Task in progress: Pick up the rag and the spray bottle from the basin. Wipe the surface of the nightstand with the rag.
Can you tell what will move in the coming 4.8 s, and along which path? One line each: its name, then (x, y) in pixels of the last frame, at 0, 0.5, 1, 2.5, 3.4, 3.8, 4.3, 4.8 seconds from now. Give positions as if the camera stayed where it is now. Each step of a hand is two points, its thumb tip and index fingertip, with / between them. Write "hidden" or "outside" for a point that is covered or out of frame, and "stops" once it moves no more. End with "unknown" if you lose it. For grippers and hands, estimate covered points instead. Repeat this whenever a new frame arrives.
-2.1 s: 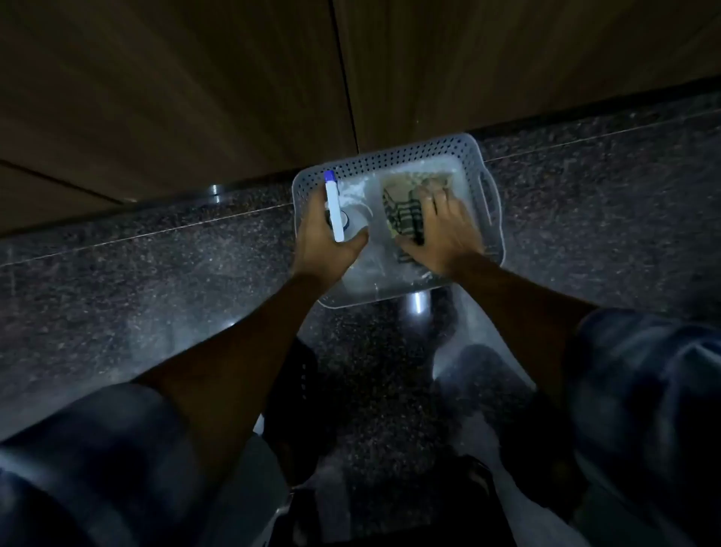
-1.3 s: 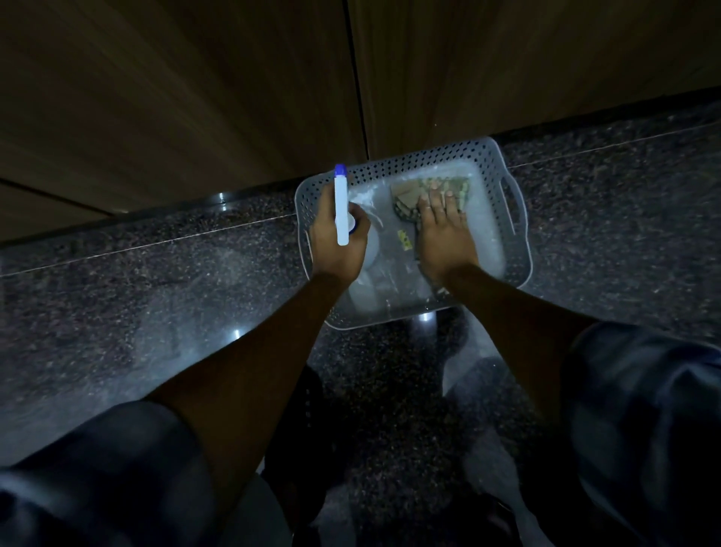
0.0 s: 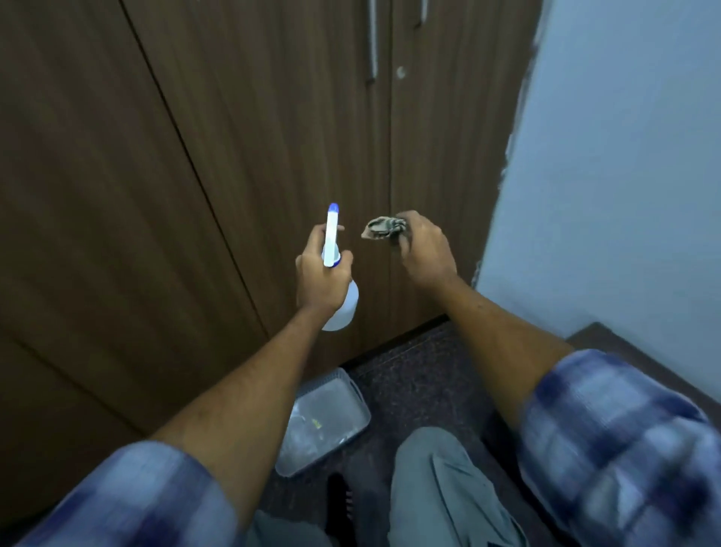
white spray bottle with blue nozzle: (337, 277) (515, 281) (662, 340) (534, 355) (517, 342) (519, 341) (504, 352) (488, 356)
checkered beige rag: (386, 229) (595, 303) outside (700, 407) (611, 342) (611, 347) (623, 389) (557, 376)
left hand: (341, 256)/(344, 233) (523, 261)/(536, 242) (682, 318)/(717, 302) (575, 348)/(564, 349) (549, 334)/(549, 337) (550, 337)/(549, 338) (531, 351)/(529, 353) (516, 352)/(520, 354)
right hand: (406, 234)/(398, 224) (621, 295)/(590, 286) outside (699, 406)/(720, 389) (575, 337)/(595, 328) (578, 337)/(594, 331) (604, 389)/(612, 378) (548, 383)/(550, 368)

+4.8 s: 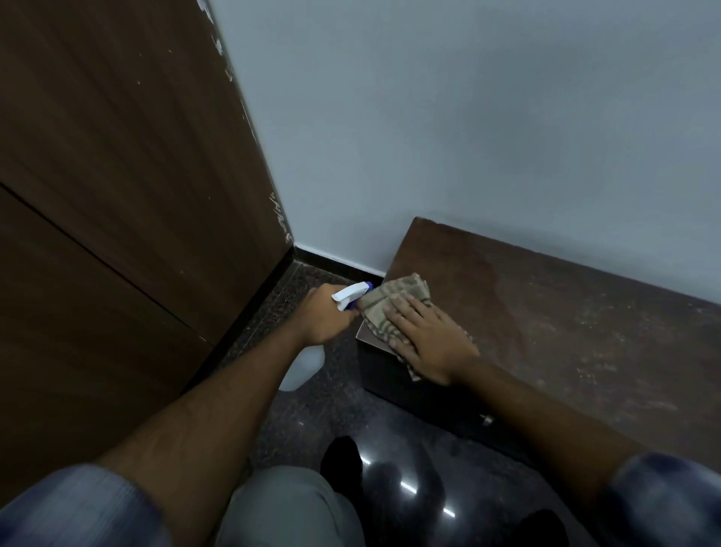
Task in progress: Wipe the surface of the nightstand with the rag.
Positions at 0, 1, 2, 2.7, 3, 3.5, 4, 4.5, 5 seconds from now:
white spray bottle with blue nozzle: (317, 339) (294, 373) (413, 290) (403, 291) (403, 309) (392, 374) (380, 375) (382, 396) (465, 344)
checkered beige rag: (403, 315) (389, 335) (528, 291) (482, 248) (521, 295) (493, 339) (485, 308) (510, 336) (580, 376)
left hand: (347, 314)/(354, 312) (327, 346)/(331, 348) (446, 265)/(437, 254) (439, 269)/(439, 260) (439, 285)/(438, 274) (425, 346)/(435, 349) (418, 350)/(426, 337) (420, 366)/(428, 361) (506, 321)/(512, 315)
right hand: (397, 333)/(393, 306) (386, 357)/(371, 329) (510, 297)/(519, 285) (461, 261)/(474, 242) (504, 309)/(515, 290) (490, 356)/(488, 327) (460, 322)/(468, 299) (490, 353)/(494, 328) (576, 396)/(569, 365)

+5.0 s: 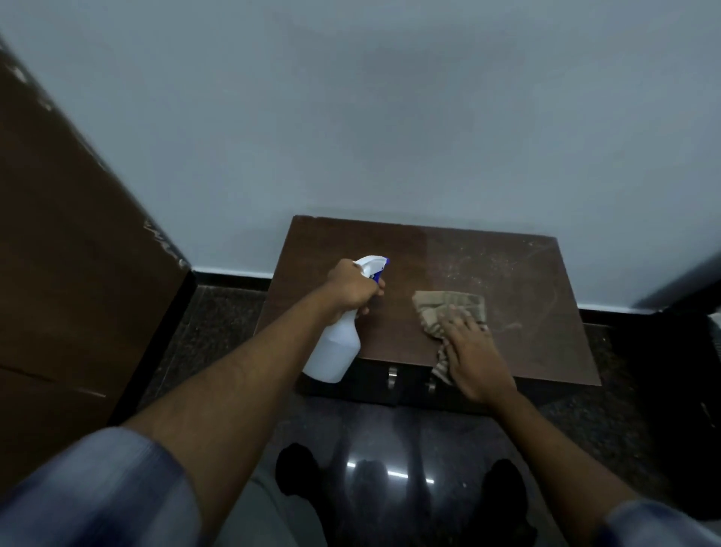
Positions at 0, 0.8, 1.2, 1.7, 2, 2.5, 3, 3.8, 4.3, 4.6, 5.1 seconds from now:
white spray bottle with blue nozzle: (346, 321) (351, 279) (357, 281) (359, 362) (353, 381) (335, 377) (377, 347) (413, 273) (414, 279) (411, 284) (426, 343)
checkered beige rag: (449, 321) (415, 250) (433, 271) (454, 297) (486, 292) (419, 325) (455, 329) (500, 269) (484, 245) (477, 256) (536, 314)
left hand: (374, 291)/(380, 285) (376, 255)/(384, 253) (381, 254)/(393, 253) (385, 333)/(397, 336) (380, 347)/(390, 348) (360, 343)/(373, 341) (403, 316)/(420, 307) (439, 248)/(446, 252) (438, 254)/(448, 258) (435, 260)/(446, 263) (455, 315)/(468, 316)
right hand: (449, 339)/(441, 315) (395, 266)/(400, 247) (430, 287)/(430, 271) (440, 314)/(444, 288) (462, 303)/(474, 297) (418, 340)/(417, 325) (448, 346)/(453, 321) (490, 283)/(494, 263) (468, 253)/(474, 245) (457, 270)/(463, 245) (531, 322)/(536, 300)

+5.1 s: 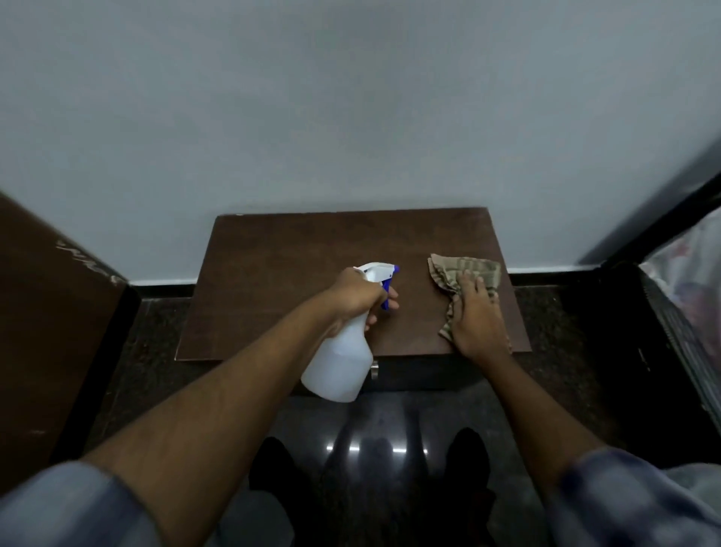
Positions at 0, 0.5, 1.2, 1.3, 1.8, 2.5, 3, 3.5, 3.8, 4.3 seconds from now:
white spray bottle with blue nozzle: (350, 334) (327, 368) (321, 379) (329, 381) (375, 320) (399, 260) (395, 265) (408, 268) (413, 310) (402, 341)
checkered beige rag: (466, 286) (411, 314) (451, 308) (416, 335) (481, 301) (470, 252) (458, 231) (482, 233) (483, 280) (468, 307)
left hand: (377, 300)/(391, 299) (350, 332)/(364, 328) (351, 347)/(365, 344) (356, 348)/(372, 341) (405, 290)/(417, 289) (424, 232)/(433, 236) (416, 241)/(427, 241) (431, 244)/(444, 244) (437, 284)/(451, 283) (429, 308)/(442, 304)
right hand: (462, 295)/(467, 273) (416, 330)/(411, 302) (435, 347)/(444, 306) (423, 373)/(418, 326) (479, 325)/(483, 290) (467, 273)/(473, 245) (443, 248)/(447, 225) (463, 250)/(475, 226) (470, 295)/(476, 267) (453, 336)/(451, 298)

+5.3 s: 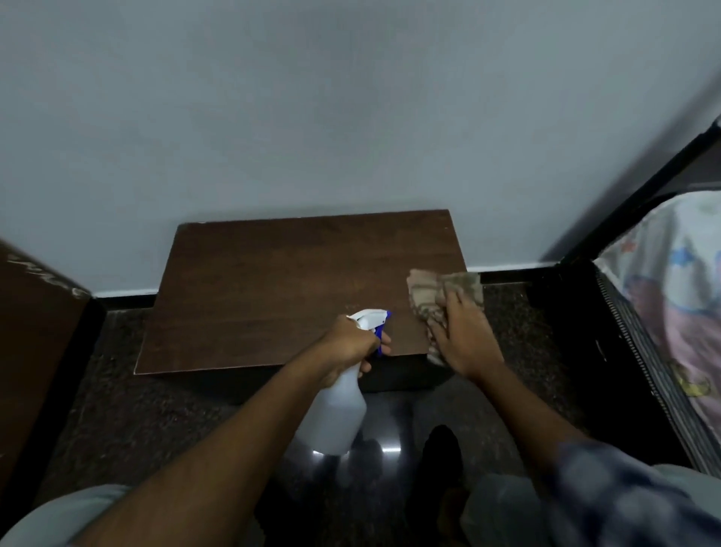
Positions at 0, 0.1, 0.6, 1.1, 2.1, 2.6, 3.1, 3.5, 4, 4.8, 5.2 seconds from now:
white spray bottle with blue nozzle: (345, 383) (334, 379) (283, 346) (236, 398) (111, 406) (113, 325) (124, 318) (164, 310) (212, 303) (205, 436) (171, 398)
checkered beige rag: (445, 303) (435, 291) (398, 292) (336, 293) (227, 297) (198, 272) (195, 236) (253, 280) (367, 239) (423, 293) (286, 251)
left hand: (368, 347)/(384, 342) (357, 346)/(373, 341) (302, 311)/(321, 308) (252, 355)/(270, 350) (120, 367)/(146, 349) (119, 291)/(143, 282) (129, 289)/(151, 277) (173, 276)/(196, 270) (223, 272)/(248, 264) (219, 386)/(242, 366) (189, 350)/(204, 333)
right hand: (434, 315)/(448, 288) (409, 310)/(429, 281) (390, 310)/(391, 282) (322, 321)/(324, 296) (210, 316)/(215, 290) (188, 292)/(186, 268) (166, 258)/(170, 238) (242, 306)/(246, 284) (350, 256)/(359, 234) (397, 326)/(413, 284) (262, 262)/(270, 243)

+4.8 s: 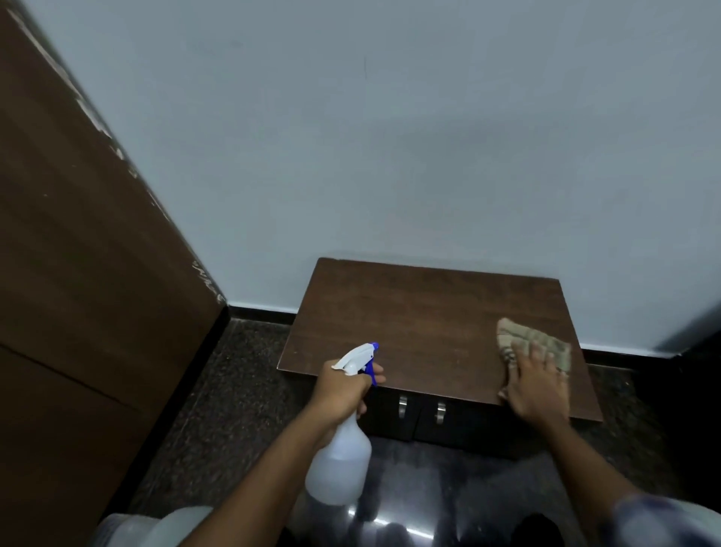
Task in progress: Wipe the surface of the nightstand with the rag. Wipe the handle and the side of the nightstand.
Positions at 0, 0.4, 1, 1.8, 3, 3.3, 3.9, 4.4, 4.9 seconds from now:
white spray bottle with blue nozzle: (346, 427) (315, 391) (309, 411) (367, 518) (351, 469) (355, 472) (374, 463) (387, 494) (388, 493)
checkered beige rag: (533, 352) (405, 292) (329, 335) (452, 506) (403, 406) (409, 409) (428, 413) (445, 417) (443, 405)
left hand: (361, 390)/(379, 378) (332, 357)/(345, 345) (324, 379)/(340, 364) (382, 477)/(397, 473) (363, 441)/(378, 423) (367, 443)/(379, 427) (390, 430)/(399, 419) (402, 461)/(417, 444) (401, 461)/(414, 441)
right hand: (503, 379)/(522, 342) (385, 298)/(391, 284) (333, 360)/(320, 337) (463, 482)/(452, 473) (417, 404)/(407, 395) (418, 408)/(407, 392) unknown

